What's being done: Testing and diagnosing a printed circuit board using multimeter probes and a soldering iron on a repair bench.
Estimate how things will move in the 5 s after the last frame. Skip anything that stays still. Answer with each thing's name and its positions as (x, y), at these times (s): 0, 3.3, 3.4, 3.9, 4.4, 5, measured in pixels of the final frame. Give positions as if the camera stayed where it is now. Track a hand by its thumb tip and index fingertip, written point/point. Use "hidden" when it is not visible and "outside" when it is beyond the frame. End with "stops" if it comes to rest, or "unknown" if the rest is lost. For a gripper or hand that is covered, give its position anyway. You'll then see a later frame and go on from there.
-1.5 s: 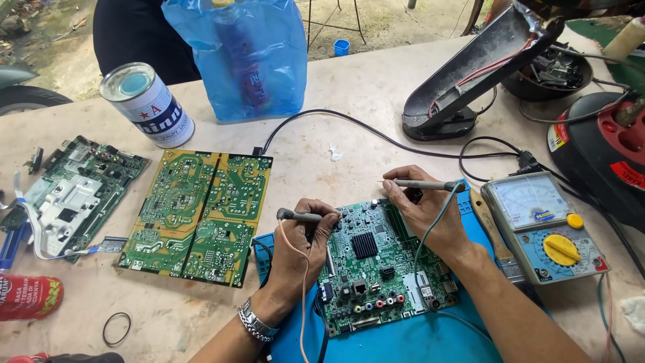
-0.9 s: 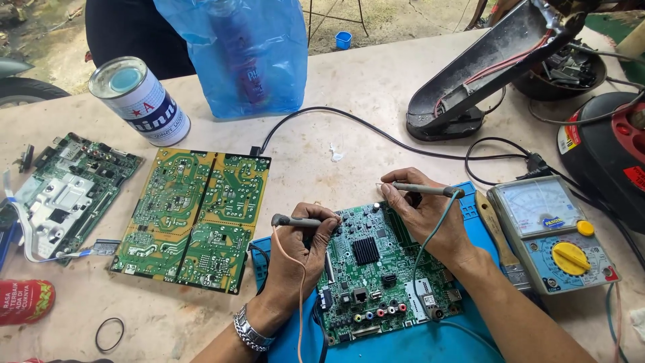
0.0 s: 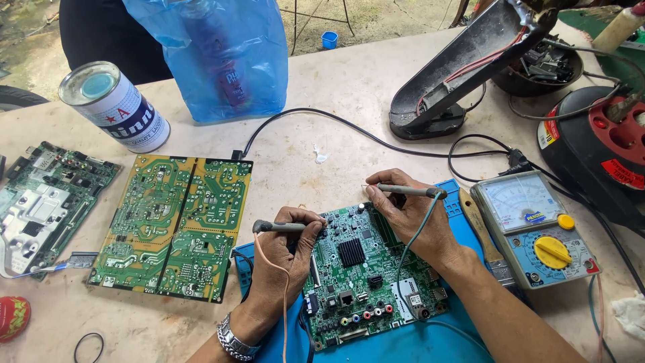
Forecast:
grey and red multimeter probe with green lead: (407, 191) hidden hidden hidden hidden (426, 186)

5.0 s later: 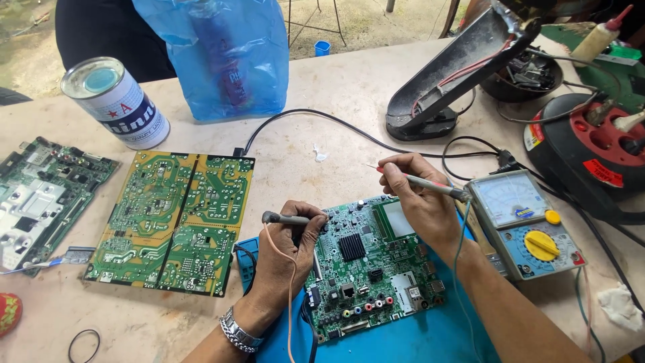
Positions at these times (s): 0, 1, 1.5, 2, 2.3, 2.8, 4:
grey and red multimeter probe with green lead: (423, 183) (415, 189) (415, 185) (413, 186) (410, 186) stops
right hand: (387, 167)/(378, 165) (380, 178)/(374, 170) (380, 176)/(376, 168) (379, 174)/(373, 168) (376, 177)/(370, 170) (375, 176)/(371, 171) (374, 181)/(369, 176)

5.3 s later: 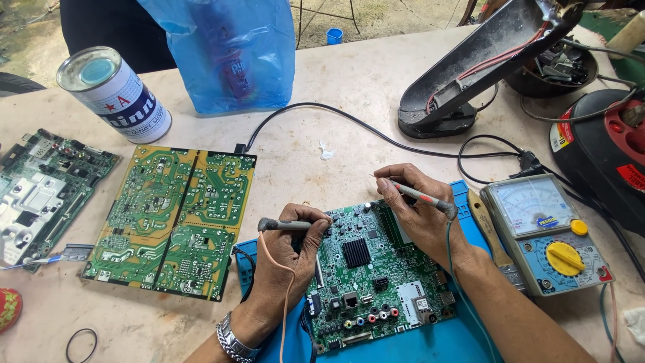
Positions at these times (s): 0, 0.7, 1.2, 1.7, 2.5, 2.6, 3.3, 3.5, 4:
grey multimeter probe with orange lead: (285, 225) (274, 224) (275, 224) (277, 223) (278, 223) (279, 223) (295, 224) (310, 219) (315, 219)
left hand: (326, 223)/(326, 221) (315, 217)/(316, 214) (316, 218)/(317, 215) (318, 218)/(320, 216) (319, 218)/(320, 215) (319, 218)/(321, 215) (336, 226)/(338, 217) (346, 223)/(349, 219) (348, 224)/(349, 220)
right hand: (381, 186)/(376, 179) (381, 186)/(375, 178) (381, 185)/(376, 179) (380, 186)/(376, 179) (379, 186)/(375, 179) (380, 186)/(375, 179) (373, 203)/(370, 198) (370, 215)/(366, 213) (364, 221)/(362, 218)

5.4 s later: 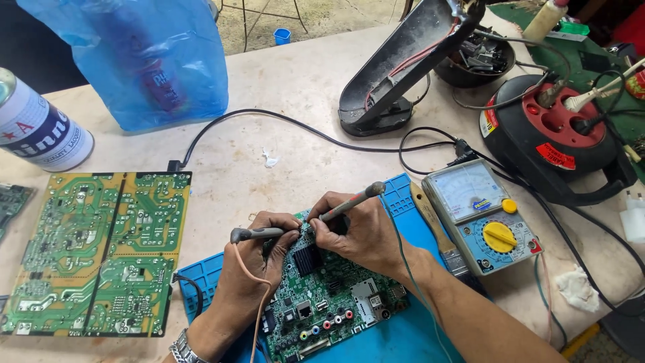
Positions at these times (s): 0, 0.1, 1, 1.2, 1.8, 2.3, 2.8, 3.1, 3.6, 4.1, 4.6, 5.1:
grey multimeter probe with orange lead: (259, 233) (259, 233) (260, 228) (262, 227) (263, 226) (261, 226) (260, 227) (239, 231) (251, 253) (287, 285) (294, 263) (294, 263)
grey and red multimeter probe with green lead: (348, 204) (348, 204) (361, 230) (362, 236) (360, 235) (359, 235) (358, 235) (368, 215) (381, 209) (379, 205) (374, 207) (370, 210)
left hand: (294, 234)/(298, 228) (294, 233)/(298, 228) (295, 232)/(297, 227) (296, 231)/(297, 227) (295, 230)/(297, 227) (295, 230)/(298, 227) (295, 229)/(298, 227) (279, 220)/(282, 220) (267, 228)/(283, 225) (302, 242)/(303, 227) (319, 254)/(301, 219) (306, 250)/(300, 227)
right hand: (309, 225)/(311, 220) (310, 224)/(312, 221) (313, 237)/(316, 227) (313, 240)/(316, 233) (313, 238)/(315, 230) (313, 237)/(314, 229) (313, 238)/(314, 229) (318, 215)/(320, 213) (341, 185)/(331, 182) (342, 183)/(333, 179) (339, 187)/(331, 183) (334, 187)/(328, 183)

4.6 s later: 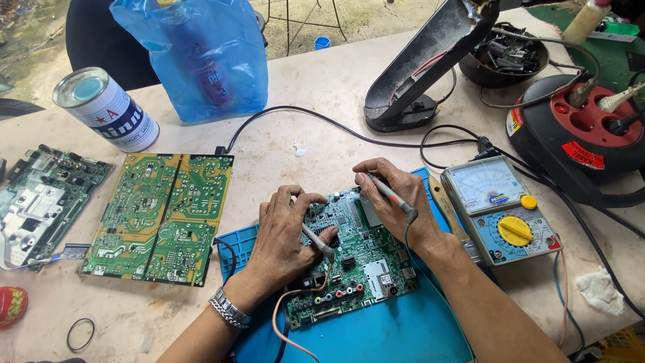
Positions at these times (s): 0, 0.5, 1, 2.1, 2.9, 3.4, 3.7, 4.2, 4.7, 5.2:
grey multimeter probe with orange lead: (314, 238) (314, 238) (283, 240) (267, 228) (266, 227) (265, 227) (261, 229) (249, 234) stops
left hand: (337, 231)/(323, 200) (326, 227)/(321, 207) (288, 205)/(304, 195) (274, 199)/(291, 191) (274, 198)/(290, 192) (273, 197)/(289, 192) (271, 195)/(288, 192) (260, 190)/(285, 188) stops

